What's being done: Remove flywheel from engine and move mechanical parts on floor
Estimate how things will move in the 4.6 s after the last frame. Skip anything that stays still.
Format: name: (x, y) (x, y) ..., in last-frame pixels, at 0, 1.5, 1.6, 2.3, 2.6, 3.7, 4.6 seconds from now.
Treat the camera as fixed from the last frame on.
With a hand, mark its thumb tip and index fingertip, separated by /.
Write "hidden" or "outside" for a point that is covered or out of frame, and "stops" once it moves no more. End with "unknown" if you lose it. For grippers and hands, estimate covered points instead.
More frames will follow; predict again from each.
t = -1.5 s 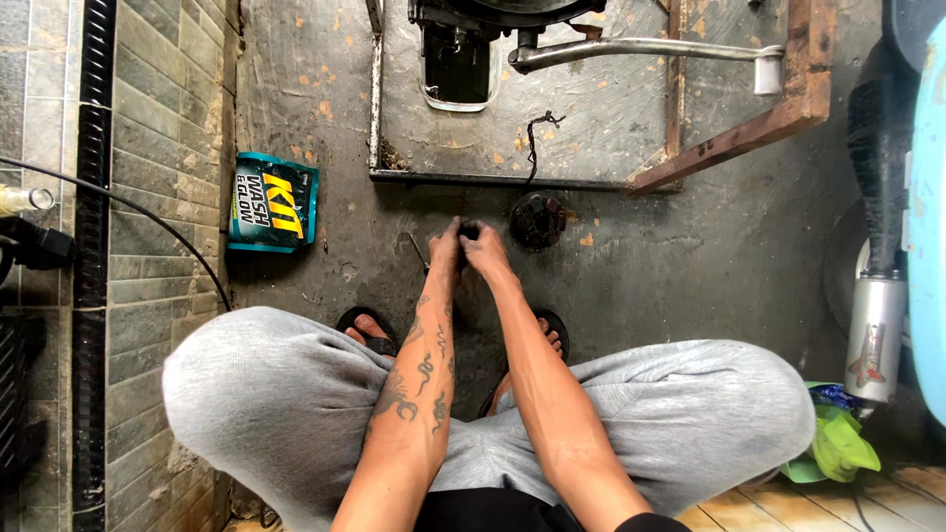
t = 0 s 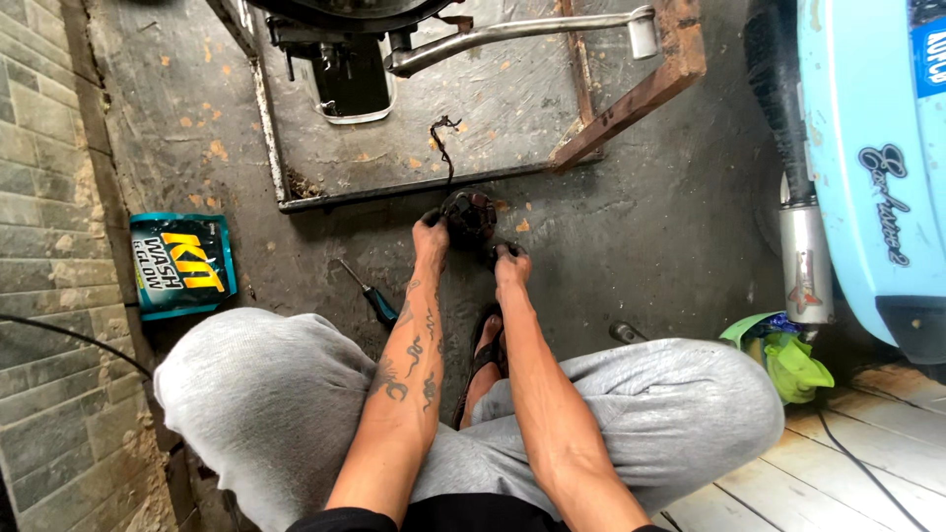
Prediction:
round black stator with wire: (470, 217) (513, 255) (523, 253) stops
screwdriver with teal and black handle: (371, 296) (371, 296) (371, 296) (371, 296) (371, 296) (371, 296) (372, 252)
left hand: (445, 215)/(445, 208) (493, 243)/(494, 241) (495, 238)/(493, 238) (472, 244)/(475, 241) (455, 251)/(454, 248) (375, 228)/(375, 224) (348, 245)/(351, 244)
right hand: (495, 242)/(512, 246) (531, 240)/(535, 238) (512, 240)/(517, 235) (492, 248)/(490, 250) (494, 251)/(497, 241) (395, 232)/(397, 229) (365, 270)/(387, 252)

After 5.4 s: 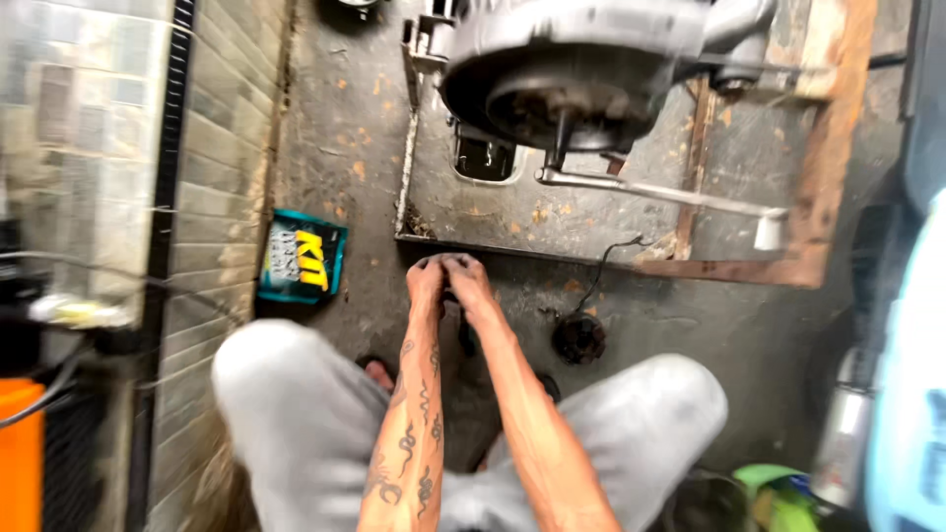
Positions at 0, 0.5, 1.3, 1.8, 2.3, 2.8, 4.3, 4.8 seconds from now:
left hand: (432, 264)/(434, 264) (410, 214)/(418, 214) (352, 171)/(358, 183) (323, 92)/(330, 102) (277, 61)/(285, 80) outside/(214, 19) outside outside
right hand: (441, 256)/(439, 257) (413, 191)/(411, 203) (362, 159)/(359, 175) (326, 90)/(330, 103) (298, 56)/(300, 67) (196, 17)/(207, 35) outside outside

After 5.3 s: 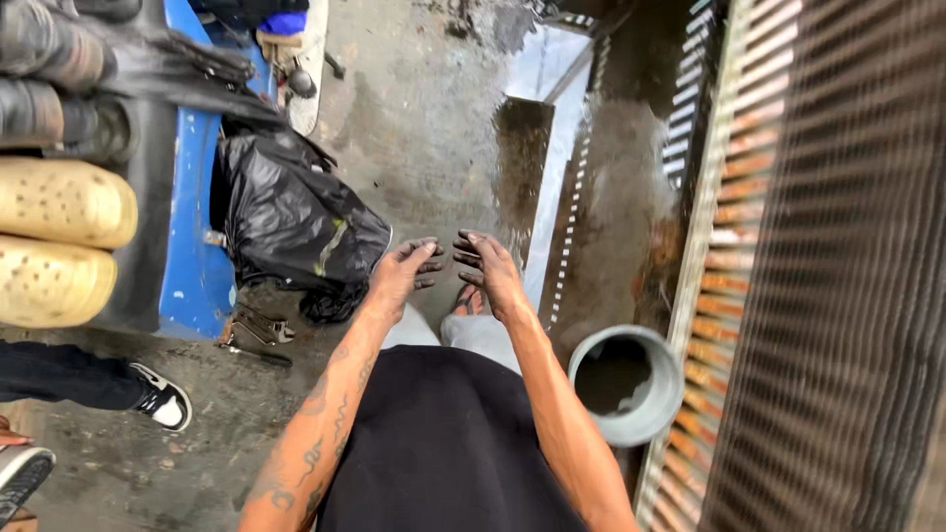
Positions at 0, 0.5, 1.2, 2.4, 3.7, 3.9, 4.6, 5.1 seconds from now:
black round brake drum: hidden hidden (313, 287) (313, 287) outside outside outside outside
left hand: (433, 246)/(433, 244) (378, 342)/(384, 336) (325, 447)/(325, 431) (252, 498)/(252, 485) outside outside outside outside
right hand: (469, 236)/(460, 232) (412, 342)/(407, 336) (347, 446)/(348, 434) (259, 516)/(266, 499) outside outside outside outside

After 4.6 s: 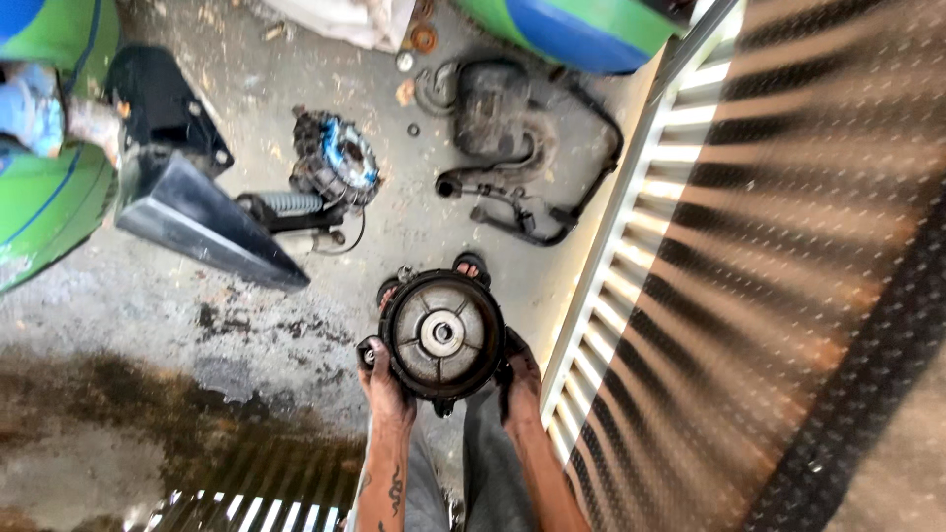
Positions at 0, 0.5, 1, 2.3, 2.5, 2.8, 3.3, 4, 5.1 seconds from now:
black round brake drum: (440, 334) (419, 321) (414, 255) (416, 223) stops
dark metal washer: (414, 130) (414, 130) (414, 130) (414, 130) (414, 130) (414, 130) (414, 130) (414, 130) (400, 147)
silver metal ring washer: hidden hidden (519, 180) (519, 180) (519, 180) (519, 180) (519, 180) hidden (384, 188)
left hand: (376, 330)/(380, 332) (350, 323)/(364, 320) (368, 256)/(387, 253) (378, 234)/(377, 237) (378, 234)/(378, 235) (378, 238)/(369, 237) (462, 206)/(460, 201) (421, 197)/(421, 194) (381, 191)/(382, 192)
right hand: (504, 347)/(503, 332) (482, 328)/(477, 326) (450, 258)/(449, 259) (452, 239)/(459, 228) (451, 240)/(458, 228) (453, 236)/(455, 225) (543, 182)/(544, 176) (489, 202)/(492, 202) (397, 143)/(400, 140)

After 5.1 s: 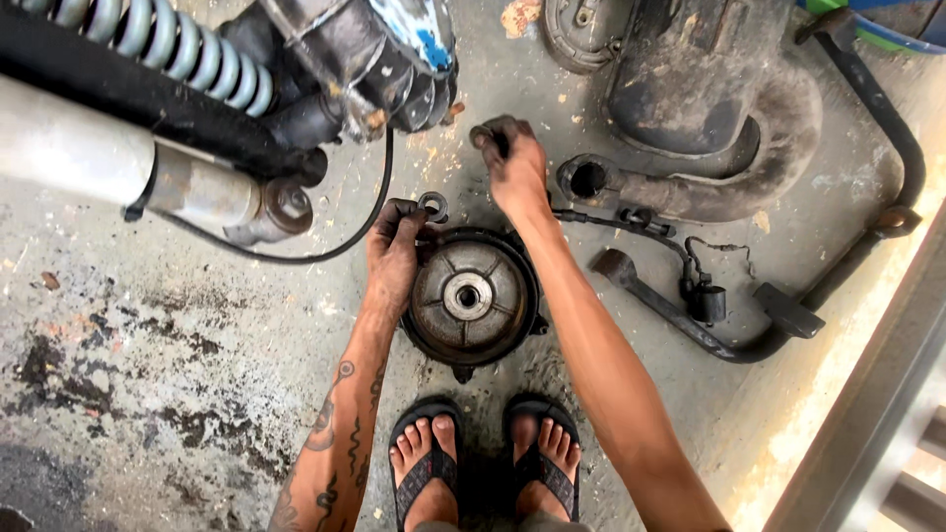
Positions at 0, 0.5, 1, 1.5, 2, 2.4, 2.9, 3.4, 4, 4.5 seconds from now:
black round brake drum: (467, 297) (467, 297) (467, 297) (467, 297) (465, 291) (461, 287) (455, 288) (467, 302) (471, 326) (468, 316)
dark metal washer: (482, 137) (497, 312) (505, 324) (515, 327) (559, 300) (535, 310) (548, 314) (516, 320) (493, 330) (471, 327)
silver metal ring washer: (432, 205) (478, 302) (496, 311) hidden hidden hidden hidden hidden hidden hidden
left hand: (424, 213)/(427, 215) (490, 314)/(488, 312) (487, 313)/(491, 313) (477, 315)/(478, 326) (521, 391)/(499, 334) (494, 361)/(496, 332) (493, 365)/(487, 332) (470, 359)/(454, 350) (418, 320)/(435, 328) (420, 298)/(420, 296)
right hand: (473, 140)/(480, 138) (492, 313)/(489, 305) (510, 325)/(501, 306) (512, 329)/(509, 315) (557, 296)/(555, 292) (536, 309)/(536, 301) (556, 311)/(553, 305) (530, 320)/(523, 303) (504, 331)/(502, 317) (477, 328)/(479, 320)

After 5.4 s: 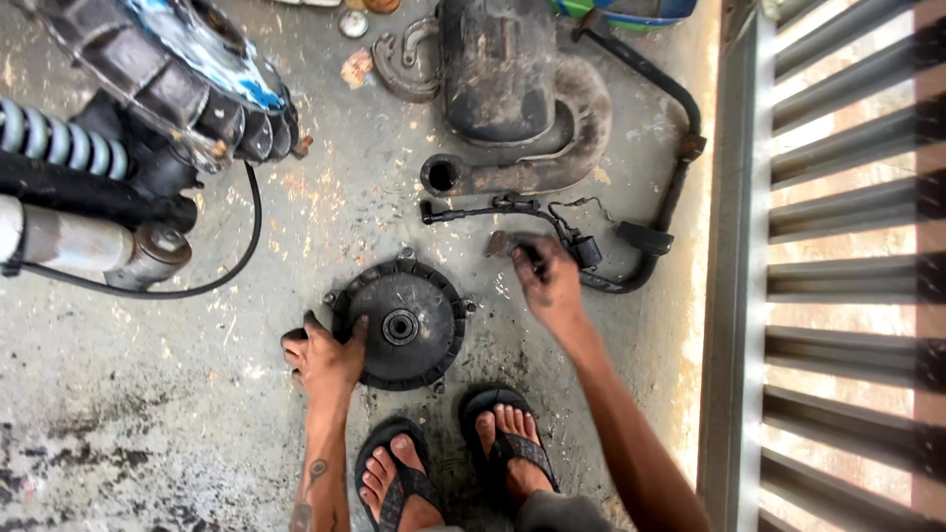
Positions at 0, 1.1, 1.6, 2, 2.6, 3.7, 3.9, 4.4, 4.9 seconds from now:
rusty exhaust muffler with curved pipe: (511, 86) (520, 49) outside outside outside outside outside outside outside
left hand: (365, 317)/(311, 322) (461, 169)/(427, 189) (404, 101)/(366, 88) (436, 132)/(399, 117) (381, 104)/(351, 89) (360, 80)/(326, 79) (349, 64)/(324, 73) (322, 52)/(312, 53) (339, 31)/(328, 29)
right hand: (512, 253)/(511, 248) (577, 73)/(586, 87) outside (611, 32)/(634, 25) outside outside outside (515, 16)/(541, 0) (540, 19)/outside

